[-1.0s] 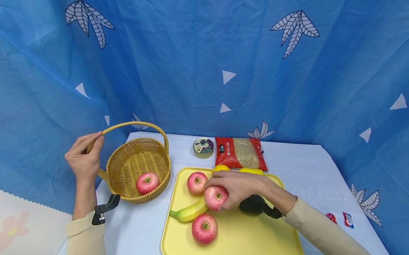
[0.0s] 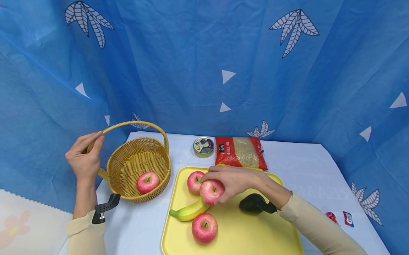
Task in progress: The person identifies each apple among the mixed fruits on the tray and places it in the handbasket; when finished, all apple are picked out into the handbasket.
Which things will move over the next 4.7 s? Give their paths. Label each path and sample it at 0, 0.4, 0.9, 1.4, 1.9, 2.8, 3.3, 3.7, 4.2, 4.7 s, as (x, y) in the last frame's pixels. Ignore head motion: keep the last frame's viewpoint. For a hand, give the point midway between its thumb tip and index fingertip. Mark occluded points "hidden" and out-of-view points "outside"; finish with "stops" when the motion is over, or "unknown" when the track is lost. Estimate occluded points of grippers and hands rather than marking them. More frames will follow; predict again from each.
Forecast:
pale pink-red apple: (212, 192) (210, 190) (208, 189) (206, 187) (203, 186) (193, 181) (186, 179) (180, 177) (175, 174) (169, 172)
right hand: (207, 197) (205, 195) (202, 194) (201, 192) (196, 190) (187, 185) (180, 182) (174, 181) (169, 177) (163, 176)

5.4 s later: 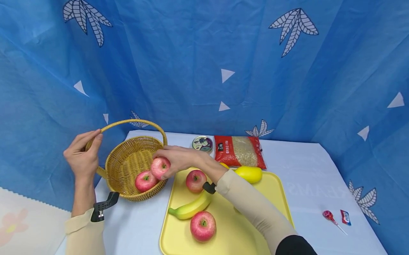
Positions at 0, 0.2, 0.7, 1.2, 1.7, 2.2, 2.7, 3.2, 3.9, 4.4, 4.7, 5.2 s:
pale pink-red apple: (161, 168) (159, 167) (155, 167) (154, 166) (150, 172) (148, 176) stops
pink-red apple: (146, 181) (146, 181) (146, 181) (146, 181) (136, 185) (131, 184) (127, 182) stops
right hand: (155, 171) (153, 170) (149, 169) (148, 168) (145, 174) (142, 179) (140, 181) (141, 181) (141, 179) (142, 177) stops

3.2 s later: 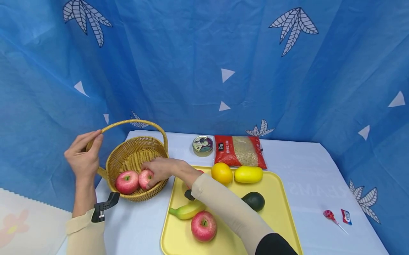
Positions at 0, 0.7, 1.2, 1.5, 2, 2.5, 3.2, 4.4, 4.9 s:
right hand: (141, 181) (142, 179) (142, 177) (141, 176) (139, 176) (147, 175) (167, 185) (185, 209) (197, 219)

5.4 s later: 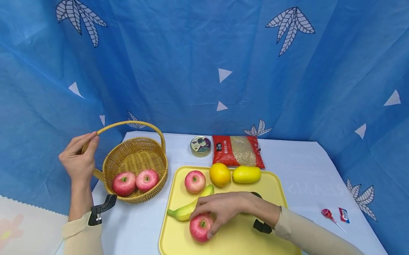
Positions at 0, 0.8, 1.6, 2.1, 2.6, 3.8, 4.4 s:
red apple: (202, 227) (204, 231) (205, 231) (205, 231) (204, 232) (202, 225) (201, 215)
right hand: (199, 232) (200, 236) (200, 236) (200, 237) (199, 237) (197, 231) (195, 221)

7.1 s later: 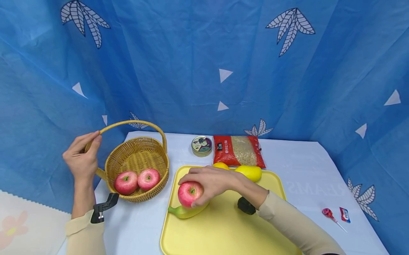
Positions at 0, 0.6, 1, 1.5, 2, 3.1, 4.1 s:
red apple: (191, 194) (185, 192) (182, 189) (177, 185) (173, 183) (167, 173) (159, 164)
right hand: (184, 199) (178, 196) (175, 194) (170, 189) (166, 186) (160, 175) (151, 164)

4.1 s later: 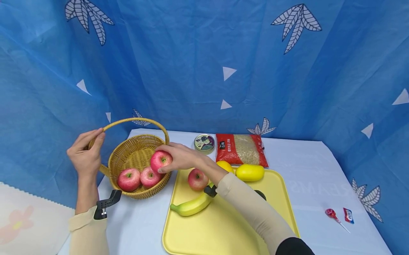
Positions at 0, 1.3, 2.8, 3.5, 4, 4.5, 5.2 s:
pale pink-red apple: (151, 178) (151, 178) (151, 178) (136, 182) (133, 180) (129, 180) (128, 171)
red apple: (162, 162) (155, 158) (156, 161) (152, 170) (149, 173) (148, 174) (141, 180)
pink-red apple: (129, 180) (129, 180) (129, 180) (126, 168) (126, 165) (126, 163) (130, 154)
right hand: (154, 162) (148, 158) (149, 162) (145, 171) (142, 173) (140, 174) (134, 182)

